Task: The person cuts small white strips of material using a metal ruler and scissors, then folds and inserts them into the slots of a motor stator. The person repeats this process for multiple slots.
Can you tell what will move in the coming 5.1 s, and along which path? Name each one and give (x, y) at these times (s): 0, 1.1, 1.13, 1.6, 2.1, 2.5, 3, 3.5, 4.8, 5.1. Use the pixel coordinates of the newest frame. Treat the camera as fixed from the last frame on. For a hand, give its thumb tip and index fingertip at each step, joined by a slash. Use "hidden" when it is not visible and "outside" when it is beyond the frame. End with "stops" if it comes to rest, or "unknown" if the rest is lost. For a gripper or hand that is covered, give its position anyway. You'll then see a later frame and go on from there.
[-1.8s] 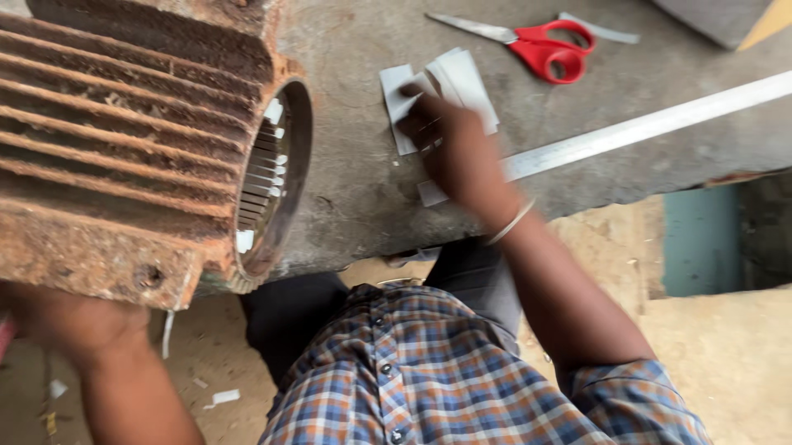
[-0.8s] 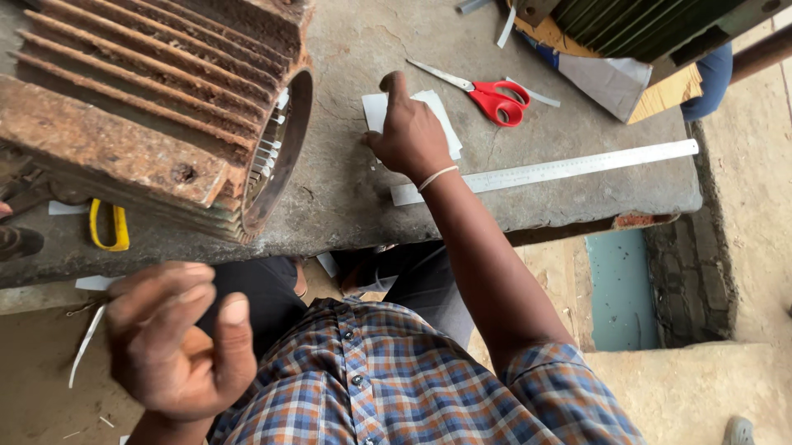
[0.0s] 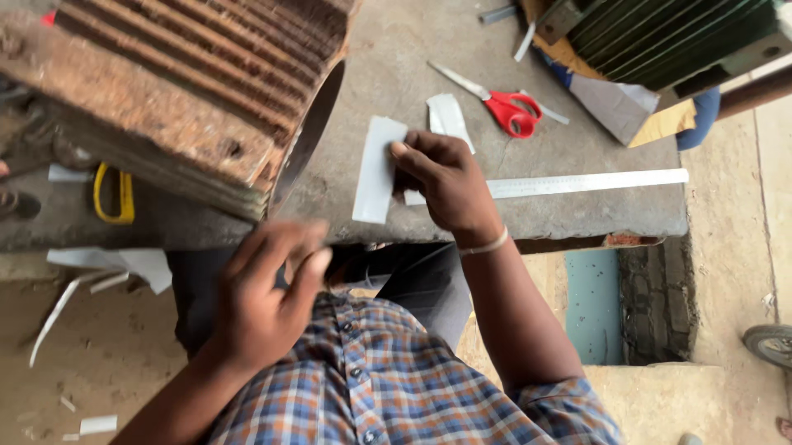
white insulation strip: (379, 169) (376, 259) (376, 265) (393, 273) (402, 277) (402, 281) (403, 277) (391, 275) (397, 275) (401, 277)
left hand: (319, 254)/(312, 228) (391, 230)/(389, 216) (390, 228)/(388, 213) (408, 235)/(406, 219) (415, 245)/(415, 229) (421, 245)/(421, 234) (424, 243)/(419, 232) (415, 249)/(418, 244) (425, 263)/(425, 265) (426, 268)/(424, 270)
right hand: (397, 145)/(395, 160) (405, 234)/(405, 227) (406, 233)/(407, 225) (420, 240)/(420, 233) (427, 251)/(426, 230) (431, 245)/(427, 239) (434, 236)/(432, 237) (437, 245)/(427, 248) (444, 257)/(432, 255) (448, 264)/(435, 262)

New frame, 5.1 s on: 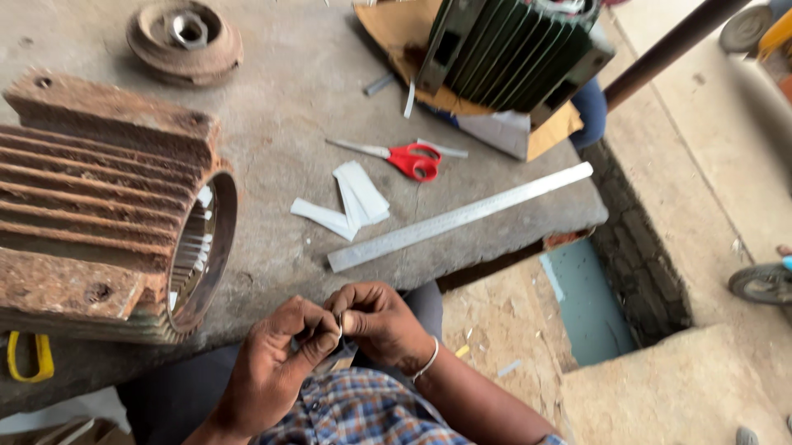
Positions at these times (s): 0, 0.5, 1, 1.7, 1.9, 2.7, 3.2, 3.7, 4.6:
white insulation strip: (338, 342) (361, 293) (336, 348) (335, 349) (334, 351) (323, 349) (324, 349) (327, 338) (328, 343)
left hand: (330, 333)/(331, 335) (311, 317)/(317, 313) (325, 314)/(323, 297) (327, 320)/(324, 307) (327, 318)/(323, 308) (320, 331)/(323, 326) (319, 323)/(328, 319) stops
right hand: (344, 323)/(337, 323) (371, 274)/(376, 252) (343, 311)/(341, 302) (343, 314)/(342, 306) (342, 313)/(342, 310) (340, 322)/(339, 327) (346, 321)/(338, 324) (347, 304)/(340, 303) (347, 313)/(341, 318)

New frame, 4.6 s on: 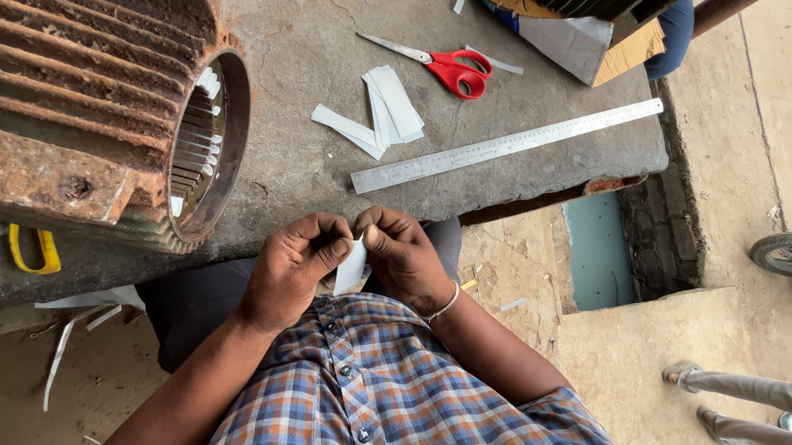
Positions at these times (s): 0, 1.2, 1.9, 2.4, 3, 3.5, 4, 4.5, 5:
long steel ruler: (509, 145) (497, 149) (539, 143) (514, 135) (507, 137) (536, 144) (535, 143) (529, 136) (525, 131)
white insulation strip: (350, 266) (303, 224) (374, 182) (381, 165) (376, 172) (400, 198) (391, 175) (365, 178) (370, 171)
left hand: (342, 244)/(351, 239) (311, 237)/(316, 229) (403, 236)/(404, 190) (393, 203)/(407, 172) (389, 202)/(393, 171) (413, 240)/(423, 218) (423, 236)/(406, 184) (414, 236)/(400, 185) (419, 226)/(407, 174)
right hand: (374, 236)/(366, 241) (373, 199)/(364, 172) (430, 167)/(421, 153) (414, 156)/(406, 140) (415, 168)/(408, 153) (431, 173)/(428, 161) (427, 171)/(424, 157) (423, 169)/(420, 153) (424, 165)/(417, 146)

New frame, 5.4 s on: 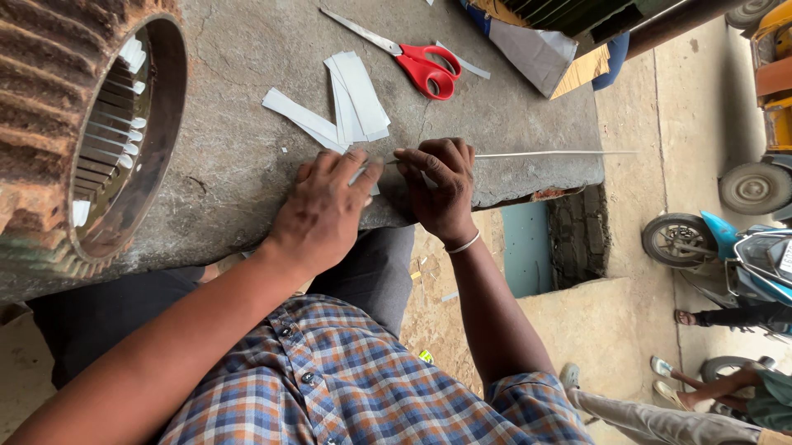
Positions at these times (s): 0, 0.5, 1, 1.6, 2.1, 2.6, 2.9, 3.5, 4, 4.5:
long steel ruler: (501, 155) (529, 162) (537, 166) (517, 161) (482, 154) (482, 141) (494, 156) stops
white insulation strip: (359, 180) (357, 190) (355, 199) (335, 186) (333, 178) (333, 178) (331, 179) (318, 292) (279, 272) (196, 256)
left hand: (375, 194)/(384, 160) (385, 192)/(397, 195) (392, 208)/(396, 183) (382, 243)/(377, 194) (352, 222)/(371, 188) (351, 220)/(360, 186) (344, 224)/(348, 191) (318, 305)/(304, 299) (267, 286)/(261, 251) (177, 322)/(159, 274)
right hand: (399, 166)/(397, 151) (405, 170)/(405, 155) (407, 173)/(405, 159) (398, 175)/(394, 158) (382, 180)/(374, 160) (373, 170)/(365, 150) (382, 201)/(372, 179) (332, 284)/(327, 282) (289, 299)/(273, 267) (201, 288)/(193, 241)

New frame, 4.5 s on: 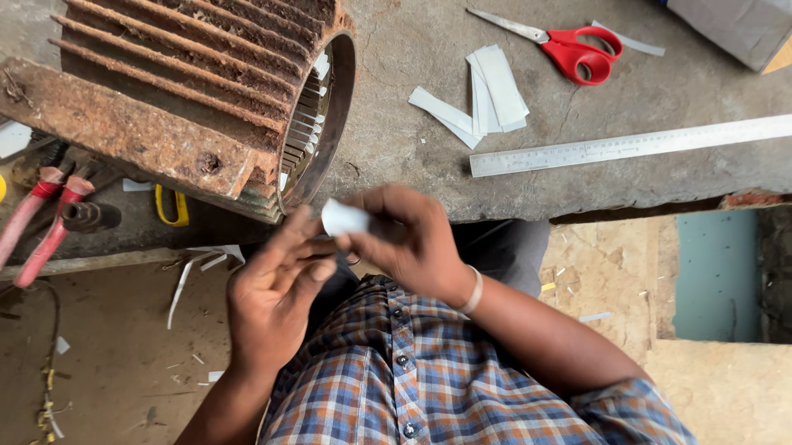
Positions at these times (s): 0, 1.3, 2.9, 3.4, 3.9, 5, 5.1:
white insulation strip: (345, 219) (283, 172) (277, 181) stops
white insulation strip: (505, 84) (505, 84) (505, 84) (492, 86) (413, 193) (415, 272) (413, 276)
left hand: (328, 268)/(320, 229) (78, 152)/(98, 89) (84, 154)/(89, 83) (106, 261)/(54, 227) (405, 249)/(402, 209) (408, 238)/(407, 225) (409, 242)/(406, 229)
right hand: (346, 244)/(344, 207) (298, 175)/(301, 176) (344, 164)/(336, 139) (486, 93)/(507, 52) (443, 216)/(435, 201) (424, 246)/(423, 225) (423, 246)/(421, 231)

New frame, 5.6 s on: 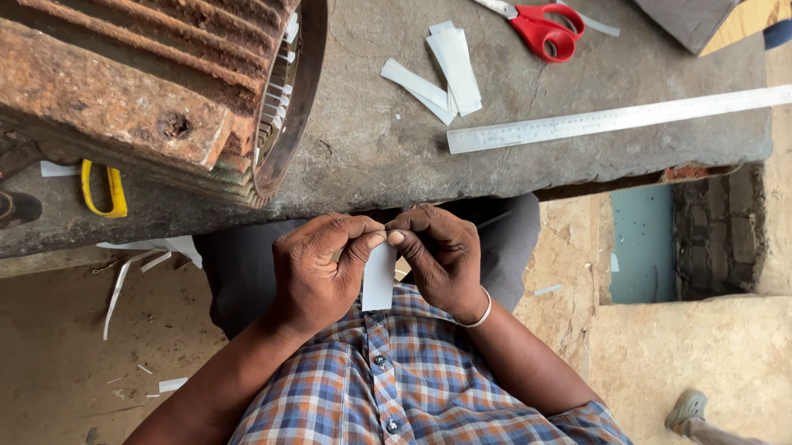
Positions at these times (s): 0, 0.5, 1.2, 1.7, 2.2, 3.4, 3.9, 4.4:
white insulation strip: (379, 272) (389, 288) (412, 278) (406, 272) (433, 215) (445, 277) (453, 272) (453, 262)
left hand: (381, 234)/(377, 225) (386, 258)/(386, 249) (408, 251)/(418, 250) (388, 247)/(393, 243) (385, 212)/(383, 202) (419, 228)/(422, 212) (445, 234)/(444, 223) (455, 231)/(455, 225)
right hand: (390, 234)/(392, 232) (402, 254)/(401, 250) (435, 251)/(423, 252) (423, 254)/(412, 252) (435, 222)/(439, 202) (456, 239)/(452, 223) (462, 233)/(457, 228) (472, 227)/(466, 219)

